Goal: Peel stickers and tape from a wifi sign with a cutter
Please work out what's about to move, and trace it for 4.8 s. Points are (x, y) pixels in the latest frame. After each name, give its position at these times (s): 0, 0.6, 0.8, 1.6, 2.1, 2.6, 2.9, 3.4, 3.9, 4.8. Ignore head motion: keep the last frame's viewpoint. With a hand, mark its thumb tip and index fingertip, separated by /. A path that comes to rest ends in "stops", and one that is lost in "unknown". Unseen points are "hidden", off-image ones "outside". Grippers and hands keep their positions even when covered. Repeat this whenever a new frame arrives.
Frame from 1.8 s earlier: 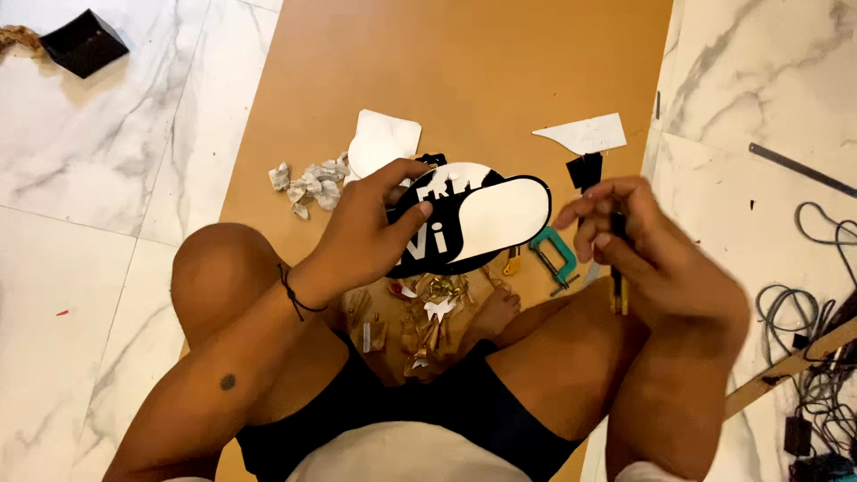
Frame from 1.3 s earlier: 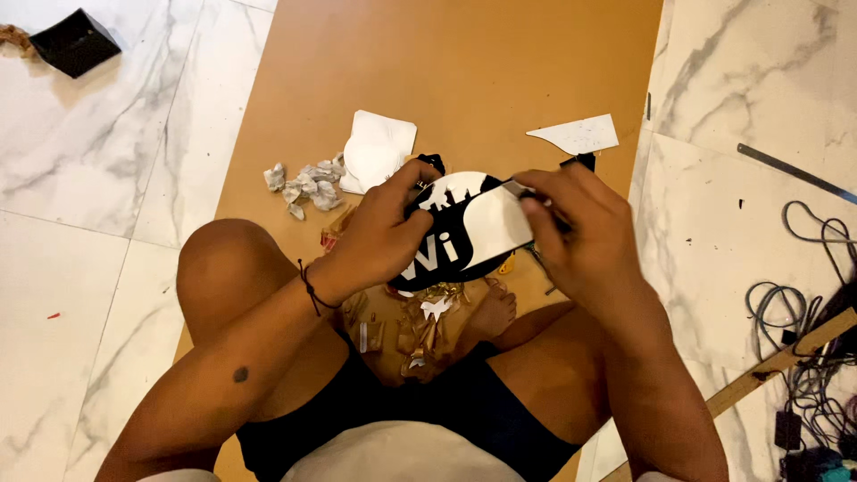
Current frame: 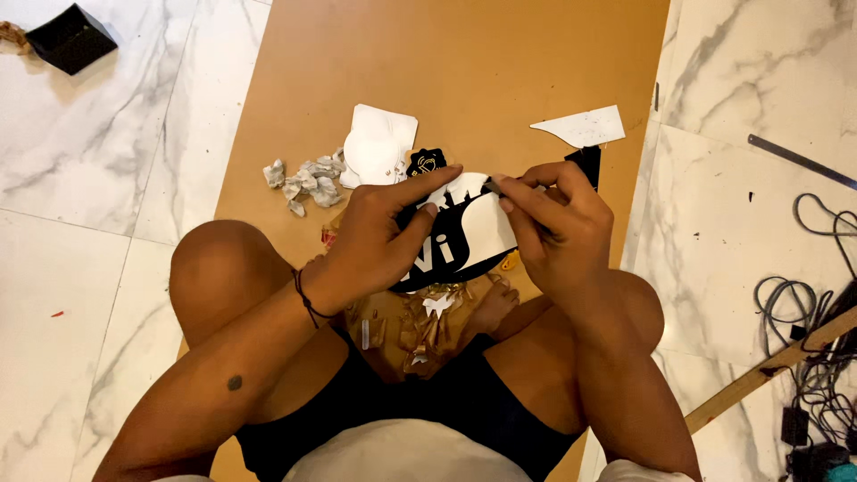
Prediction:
black and white Free WiFi sign: (458, 230) (468, 234) (466, 235) (464, 235) (463, 232) (463, 229) (463, 224) (461, 223) (446, 190) (465, 224)
black and yellow cutter: (533, 214) (526, 210) (523, 209) (528, 205) (529, 210) (534, 210) (552, 210) (584, 198) (535, 274) (505, 234)
jagged white sticker scrap: (463, 186) (471, 189) (468, 190) (470, 194) (466, 196) (475, 198) (493, 199) (529, 192) (577, 200) (577, 200)
left hand: (426, 205)/(456, 167) (440, 218)/(468, 175) (441, 220)/(467, 176) (445, 208)/(466, 174) (440, 205)/(457, 175) (440, 202)/(454, 174) (431, 192)/(449, 162) (415, 189)/(444, 169) (383, 182)/(409, 141) (426, 204)/(450, 179)
right hand: (510, 191)/(498, 179) (497, 183)/(498, 172) (491, 183)/(495, 176) (506, 185)/(505, 193) (509, 191)/(505, 199) (514, 192)/(510, 201) (533, 190)/(530, 197) (562, 183)/(559, 193) (493, 286)/(499, 288) (472, 198)/(468, 200)

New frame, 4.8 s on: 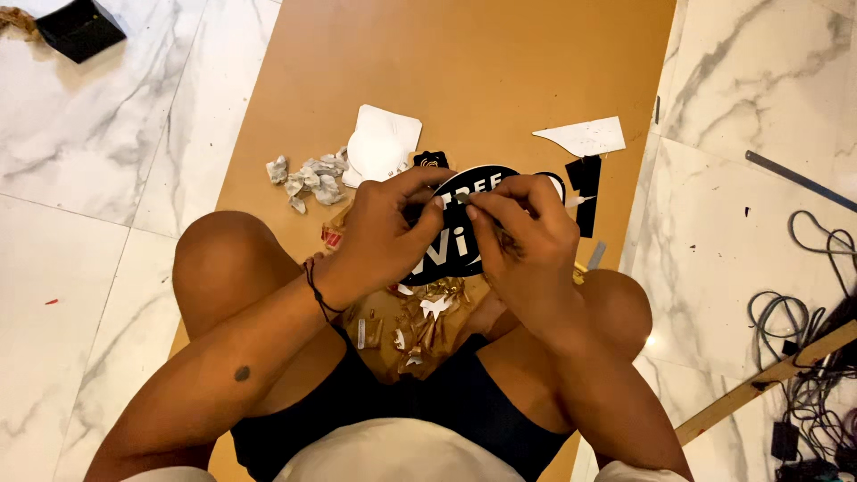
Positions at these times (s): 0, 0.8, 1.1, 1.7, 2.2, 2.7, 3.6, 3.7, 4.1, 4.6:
black and yellow cutter: (509, 234) (511, 236) (517, 233) (512, 235) (512, 236) (512, 238) (528, 230) (529, 229) (514, 234) (511, 234)
right hand: (477, 197)/(474, 199) (471, 203)/(466, 203) (480, 207)/(476, 206) (478, 200)/(473, 202) (478, 201)/(472, 203) (473, 204)/(472, 208) (494, 193)/(489, 195) (499, 191)/(489, 191) (477, 198)/(472, 204) (474, 200)/(470, 204)

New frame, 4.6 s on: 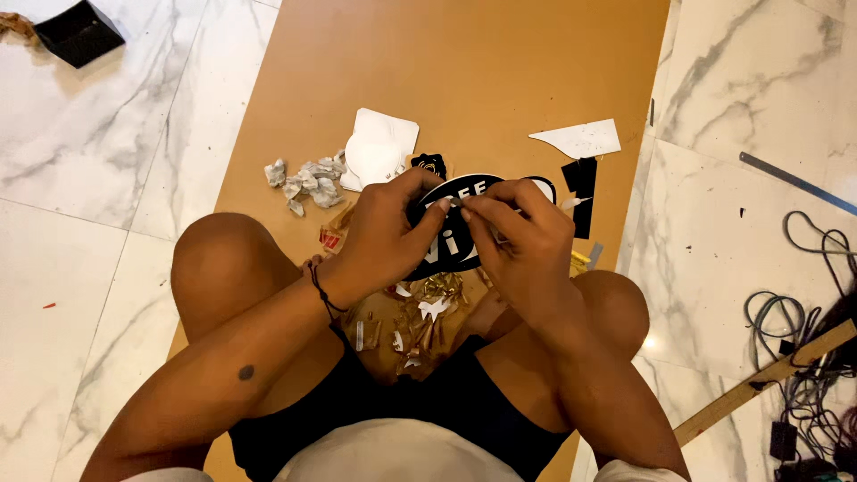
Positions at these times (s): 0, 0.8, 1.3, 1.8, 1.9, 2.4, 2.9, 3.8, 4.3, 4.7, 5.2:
black and white Free WiFi sign: (461, 228) (468, 224) (467, 221) (464, 217) (463, 214) (479, 213) (460, 199) (463, 195) (462, 202) (445, 157) (488, 163)
black and yellow cutter: (506, 233) (521, 231) (542, 219) (582, 203) (588, 190) (622, 203) (582, 184) (484, 227) (504, 221) (582, 207) (587, 204)
left hand: (439, 200)/(449, 195) (461, 214)/(455, 174) (428, 200)/(445, 180) (438, 198)/(445, 170) (436, 195)/(441, 162) (436, 218)/(455, 162) (424, 192)/(437, 152) (431, 199)/(443, 157) (436, 186)/(442, 154) (387, 146)/(396, 122) (428, 190)/(428, 152)
right hand: (470, 200)/(466, 204) (490, 208)/(484, 214) (512, 189)/(509, 189) (557, 173)/(561, 167) (570, 168)/(586, 158) (565, 175)/(583, 175) (571, 174)/(587, 134) (461, 201)/(456, 199) (472, 200)/(470, 190) (543, 183)/(548, 170) (547, 185)/(549, 186)

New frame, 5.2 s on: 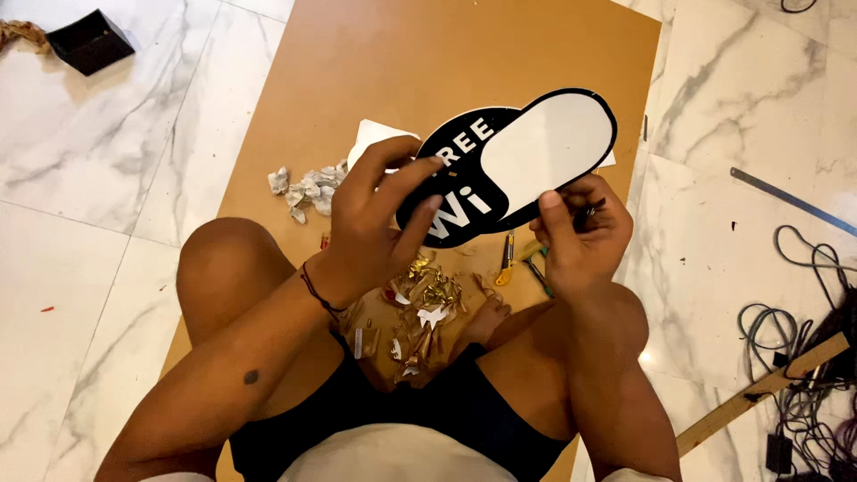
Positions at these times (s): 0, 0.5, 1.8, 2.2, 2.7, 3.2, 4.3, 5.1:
black and white Free WiFi sign: (493, 170) (494, 168) (438, 219) (435, 199) (440, 207) stops
black and yellow cutter: (587, 212) (587, 213) (531, 222) (517, 229) stops
left hand: (435, 195)/(437, 158) (450, 197)/(418, 202) (424, 190)/(423, 172) (409, 184)/(408, 150) (438, 196)/(412, 140) (441, 198)/(413, 142) (447, 201)/(414, 154) (445, 203)/(413, 160)
right hand: (548, 193)/(550, 195) (549, 191)/(549, 197) (493, 207)/(503, 175) (494, 200)/(479, 168) (483, 192)/(480, 199) (478, 192)/(475, 202) (471, 193)/(472, 206) (471, 197)/(473, 205)

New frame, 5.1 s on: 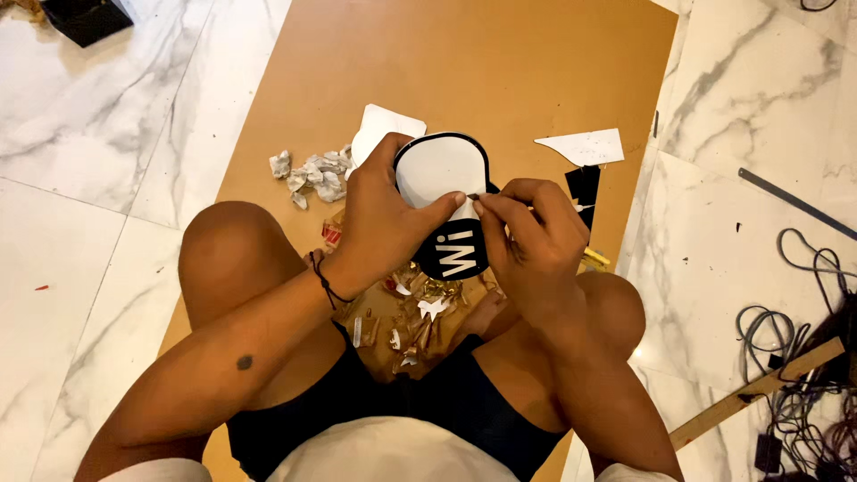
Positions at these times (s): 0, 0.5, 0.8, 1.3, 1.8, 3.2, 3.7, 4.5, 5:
black and yellow cutter: (530, 226) (534, 230) (533, 230) (533, 227) (534, 229) (532, 227) (531, 226) (531, 222) (510, 217)

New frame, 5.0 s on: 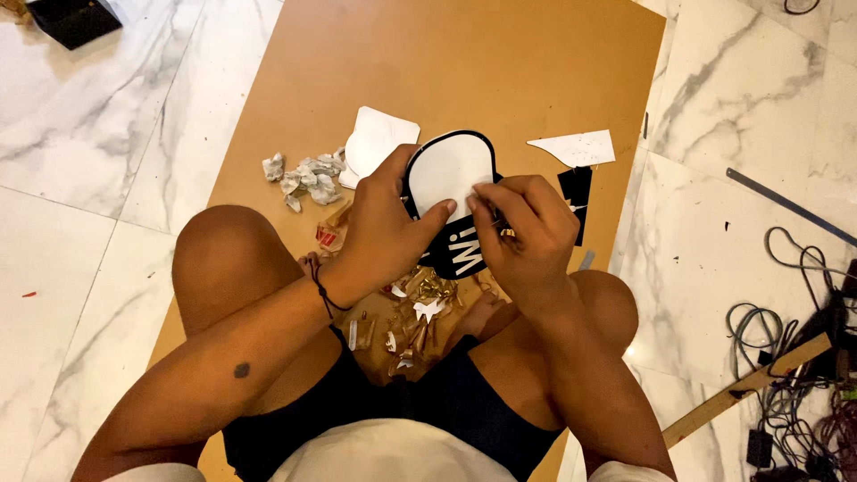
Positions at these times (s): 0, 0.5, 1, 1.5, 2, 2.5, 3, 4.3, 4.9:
black and white Free WiFi sign: (453, 202) (456, 203) (461, 204) (459, 204) (460, 206) (449, 194) (458, 217) (447, 226) (450, 226)
black and yellow cutter: (506, 218) (502, 211) (511, 214) (516, 218) (536, 215) (552, 256) (536, 196) (523, 226) (520, 227)
white letter F sticker: hidden (468, 200) (469, 201) (469, 203) (483, 198) (462, 295) (436, 340) stops
left hand: (445, 202)/(432, 156) (452, 202)/(448, 170) (444, 184)/(449, 205) (438, 173)/(437, 212) (432, 166)/(437, 204) (388, 139)/(408, 166) (412, 160)/(434, 161) (457, 181)/(433, 185) (456, 179)/(435, 182)
right hand: (473, 191)/(475, 190) (485, 195)/(487, 202) (492, 200)/(490, 207) (493, 202)/(490, 217) (514, 204)/(509, 214) (508, 258)/(502, 265) (538, 195)/(517, 161) (490, 189)/(480, 195) (493, 192)/(483, 193)

